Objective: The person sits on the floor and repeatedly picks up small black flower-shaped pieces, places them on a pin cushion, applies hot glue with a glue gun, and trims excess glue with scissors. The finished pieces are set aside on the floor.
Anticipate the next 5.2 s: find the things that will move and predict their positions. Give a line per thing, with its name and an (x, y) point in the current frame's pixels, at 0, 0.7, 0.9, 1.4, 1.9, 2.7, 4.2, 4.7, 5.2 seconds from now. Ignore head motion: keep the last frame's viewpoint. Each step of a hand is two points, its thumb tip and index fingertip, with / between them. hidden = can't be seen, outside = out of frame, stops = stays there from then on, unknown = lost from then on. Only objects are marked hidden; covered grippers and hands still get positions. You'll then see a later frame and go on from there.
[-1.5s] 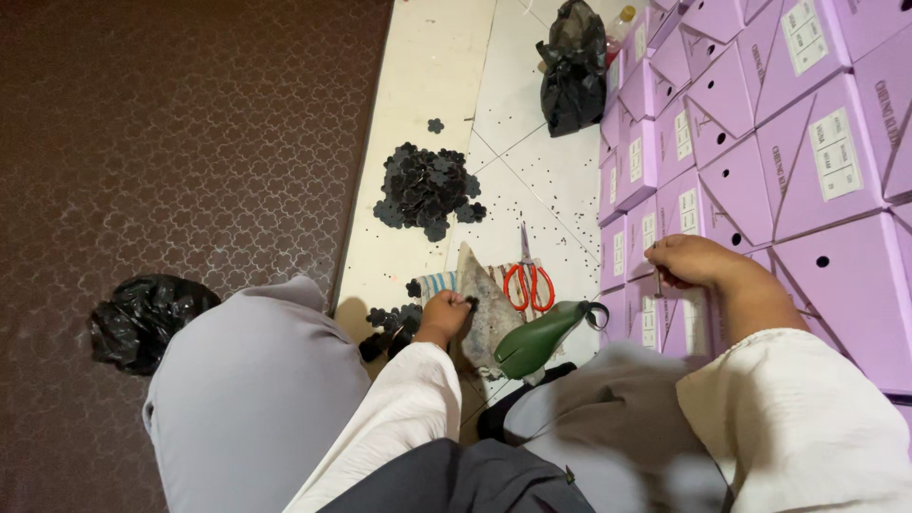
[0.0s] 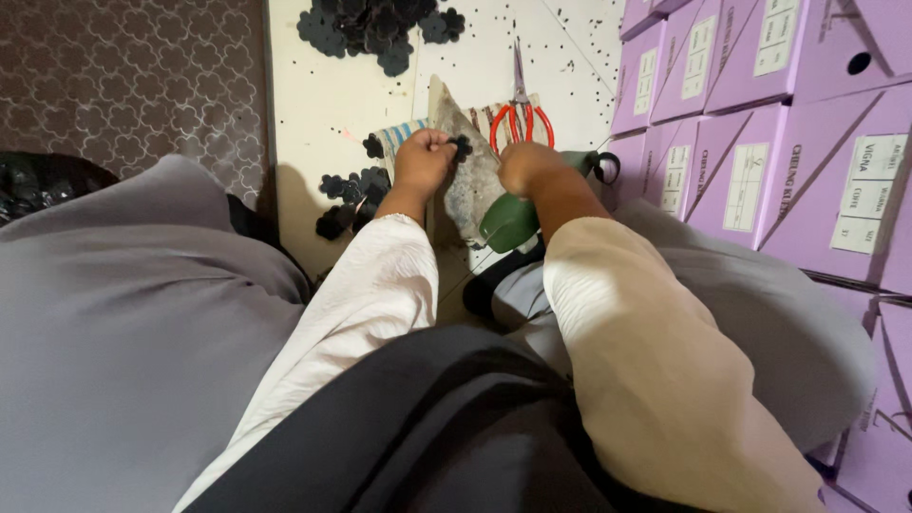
thin metal rod tool: (496, 155) (493, 149) (492, 155) (490, 156) (486, 154) (473, 141) (471, 143) stops
left hand: (457, 144)/(451, 139) (436, 142)/(435, 133) (438, 141)/(433, 128) (443, 152)/(435, 144) (447, 151)/(434, 145) (452, 153)/(419, 151) stops
right hand: (506, 175)/(511, 179) (511, 168)/(504, 157) (513, 174)/(499, 156) (504, 172)/(493, 155) (497, 169)/(488, 164) (484, 132)/(481, 135) (476, 147)/(478, 142) (476, 149)/(476, 142) (470, 150)/(469, 145)

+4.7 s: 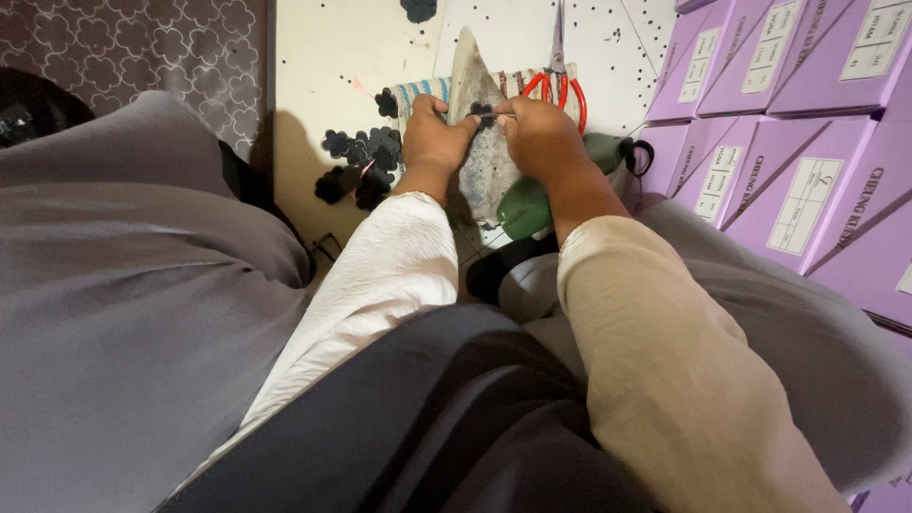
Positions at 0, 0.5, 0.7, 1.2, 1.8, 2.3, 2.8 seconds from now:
right hand: (500, 120)/(501, 112) (492, 120)/(492, 114) (488, 124)/(491, 115) (477, 118)/(483, 112) (480, 113)/(480, 105) stops

